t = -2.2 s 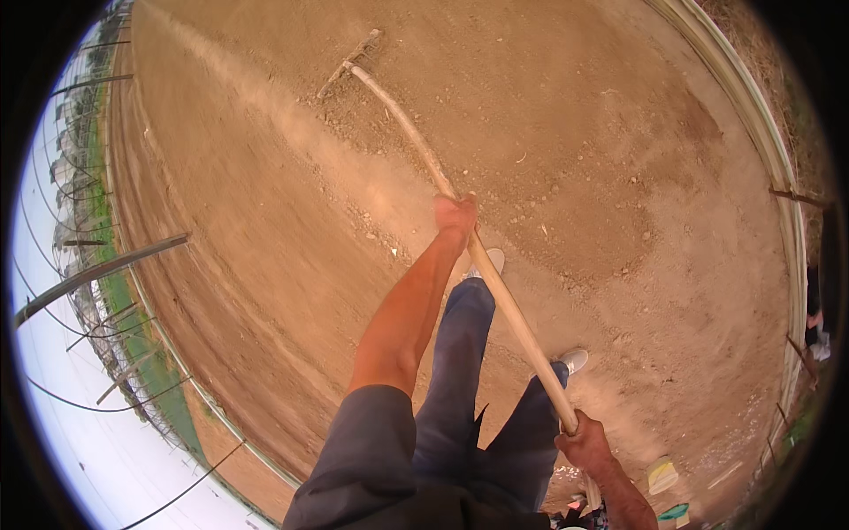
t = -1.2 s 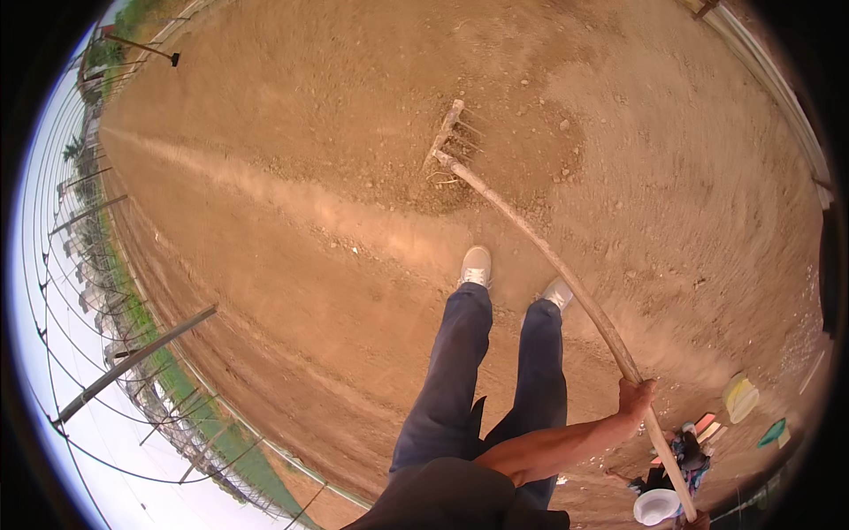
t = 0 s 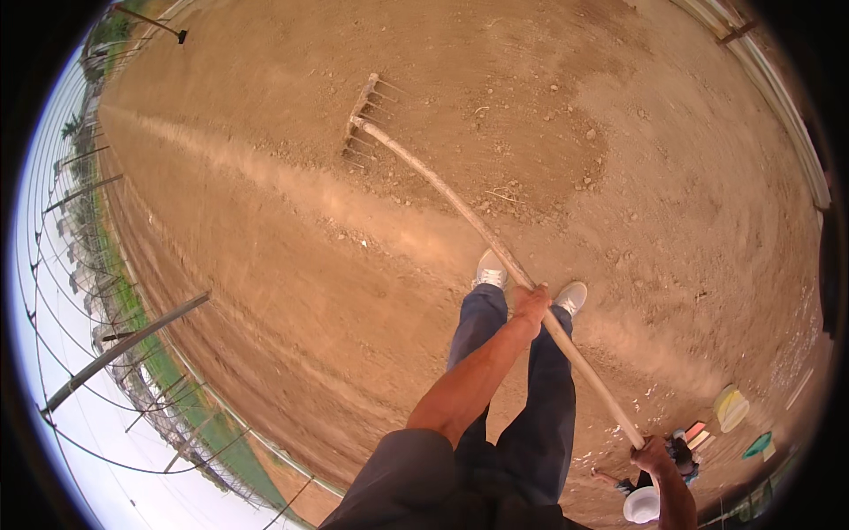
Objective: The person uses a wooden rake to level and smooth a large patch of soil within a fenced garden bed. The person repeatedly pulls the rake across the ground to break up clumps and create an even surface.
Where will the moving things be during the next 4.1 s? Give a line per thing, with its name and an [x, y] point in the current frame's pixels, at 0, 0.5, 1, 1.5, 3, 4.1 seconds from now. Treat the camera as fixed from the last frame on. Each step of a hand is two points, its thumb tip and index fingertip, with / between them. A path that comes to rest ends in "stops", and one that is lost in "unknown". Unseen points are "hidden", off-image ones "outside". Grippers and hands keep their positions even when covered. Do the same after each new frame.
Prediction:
long wooden rake: [494, 244] [400, 243] [548, 283] [544, 269] [539, 275] [352, 115]
left hand: [547, 281]/[538, 289] [410, 212]/[400, 219] [600, 344]/[585, 348] [595, 364]/[583, 366] [590, 382]/[583, 387] [413, 153]/[397, 161]
right hand: [633, 453]/[635, 453] [520, 438]/[526, 427] [645, 504]/[648, 500] [611, 509]/[615, 510] [594, 529]/[598, 527] [413, 382]/[430, 373]

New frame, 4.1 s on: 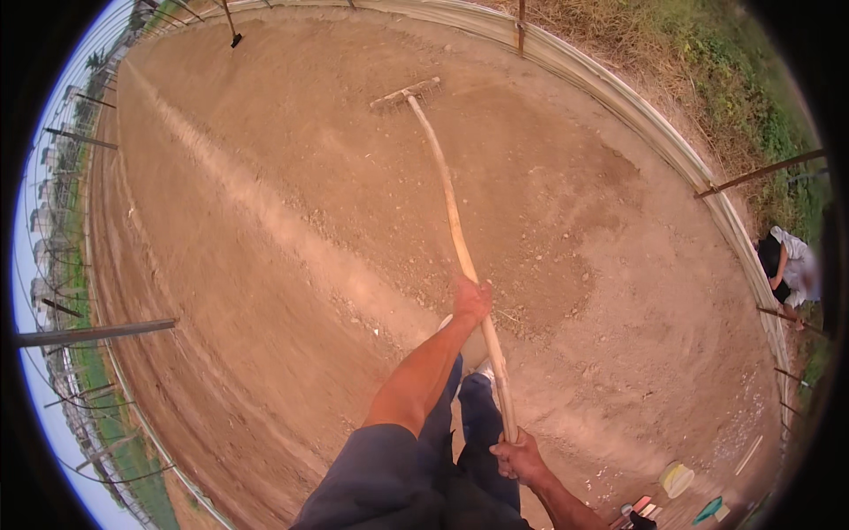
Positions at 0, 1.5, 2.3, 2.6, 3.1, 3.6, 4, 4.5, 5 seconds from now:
long wooden rake: [460, 245] [312, 148] [414, 329] [490, 329] [447, 268] [297, 180] [341, 228] [533, 348] [585, 365]
left hand: [486, 284]/[467, 285] [343, 166]/[334, 171] [448, 379]/[446, 386] [537, 377]/[528, 384] [485, 294]/[482, 302] [314, 186]/[317, 199] [366, 244]/[354, 249] [593, 405]/[587, 410] [495, 363]/[491, 360]
right hand: [493, 449]/[504, 442] [317, 251]/[325, 249] outside [605, 524]/[606, 521] [589, 456]/[593, 451] [322, 276]/[332, 276] [433, 410]/[443, 401] [667, 512]/[669, 508] [699, 520]/[703, 513]

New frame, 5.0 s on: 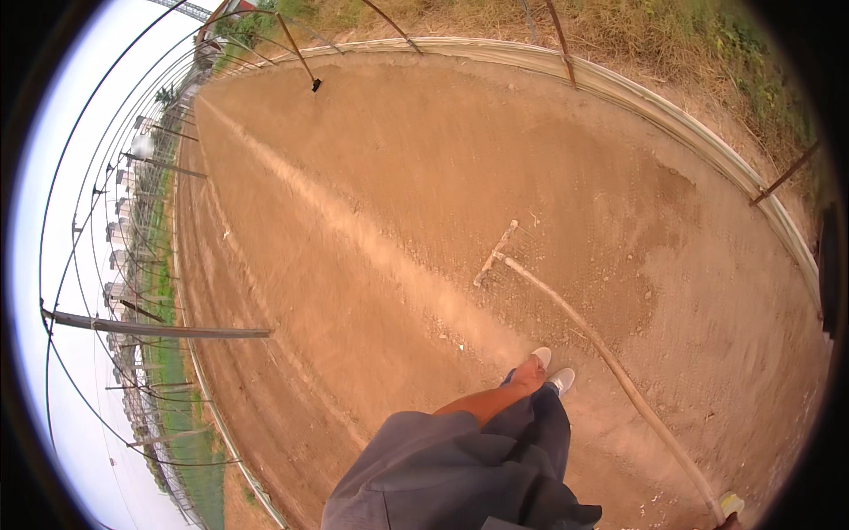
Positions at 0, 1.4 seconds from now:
long wooden rake: [617, 367] [582, 393]
left hand: [540, 368]/[537, 366] [532, 433]/[529, 428]
right hand: [717, 527]/[723, 520] [645, 499]/[648, 495]

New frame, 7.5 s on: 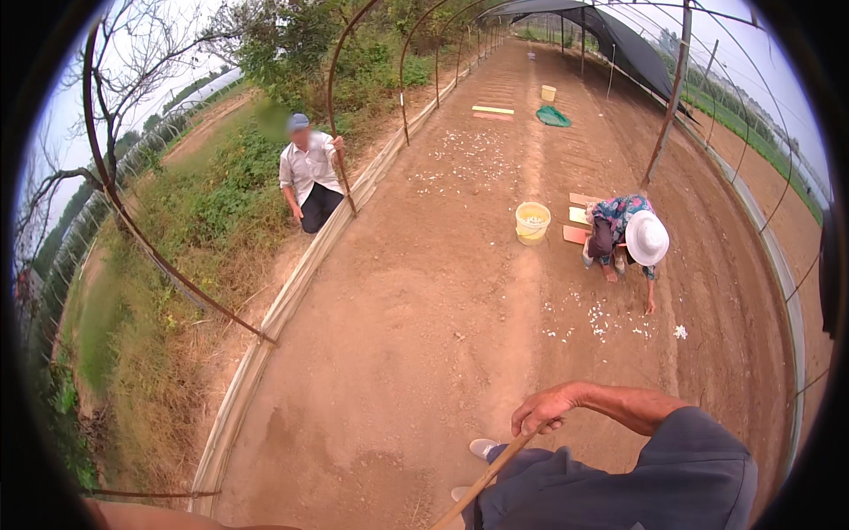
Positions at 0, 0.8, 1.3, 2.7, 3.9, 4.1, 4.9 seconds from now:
long wooden rake: [484, 480] outside outside [427, 498] [491, 424] [482, 406] [456, 384]
right hand: [528, 432]/[521, 435] [527, 417]/[517, 422] [519, 408]/[510, 415] [523, 381]/[515, 382] [691, 257]/[685, 256] [736, 312]/[733, 310] [671, 403]/[670, 402]

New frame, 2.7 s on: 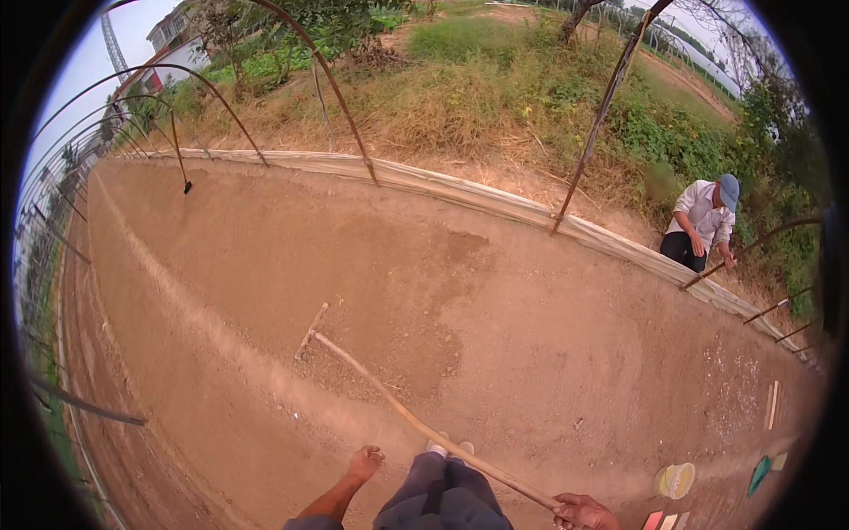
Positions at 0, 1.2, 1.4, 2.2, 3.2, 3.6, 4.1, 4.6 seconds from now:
long wooden rake: [422, 427] [490, 470] [504, 456] [529, 429] [534, 457] [559, 420] [567, 451] [574, 441]
left hand: [377, 454]/[376, 450] [534, 519]/[528, 524] outside [539, 472]/[534, 475] outside [555, 445]/[554, 446] [558, 507]/[555, 508] [572, 467]/[568, 468]

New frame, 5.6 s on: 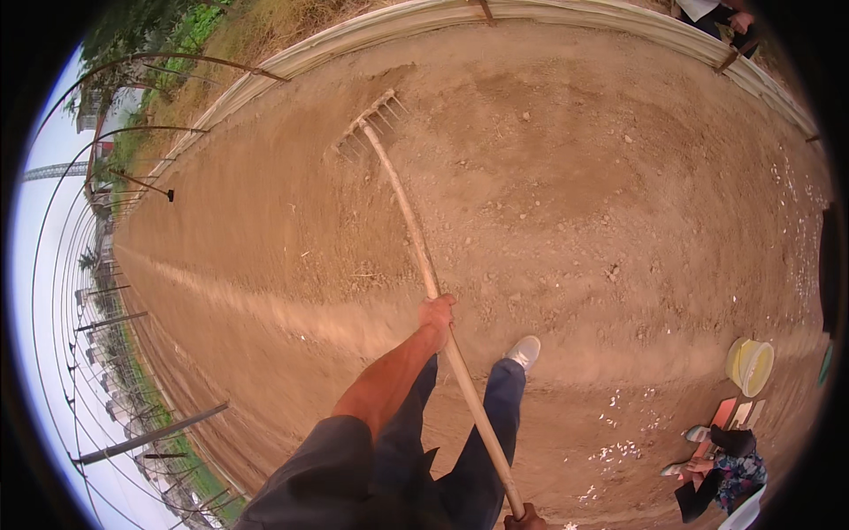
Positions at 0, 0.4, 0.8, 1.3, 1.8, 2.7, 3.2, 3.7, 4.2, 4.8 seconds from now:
long wooden rake: [432, 289] [474, 330] [474, 335] [491, 378] [539, 297] [549, 383] [641, 293] [556, 378] [592, 364] [618, 282]
left hand: [454, 304]/[453, 311] [513, 402]/[507, 404] [494, 359]/[484, 363] [509, 464]/[498, 466] [556, 325]/[540, 326] [528, 450]/[524, 464] [625, 320]/[621, 300] [527, 445]/[518, 436] [556, 459]/[548, 447] [600, 326]/[590, 313]
right hand: [512, 522]/[521, 515] outside [528, 525]/[534, 516] outside [497, 507]/[499, 508] outside [530, 416]/[534, 414] [395, 521]/[401, 519] [399, 524]/[404, 523] [560, 371]/[565, 369]

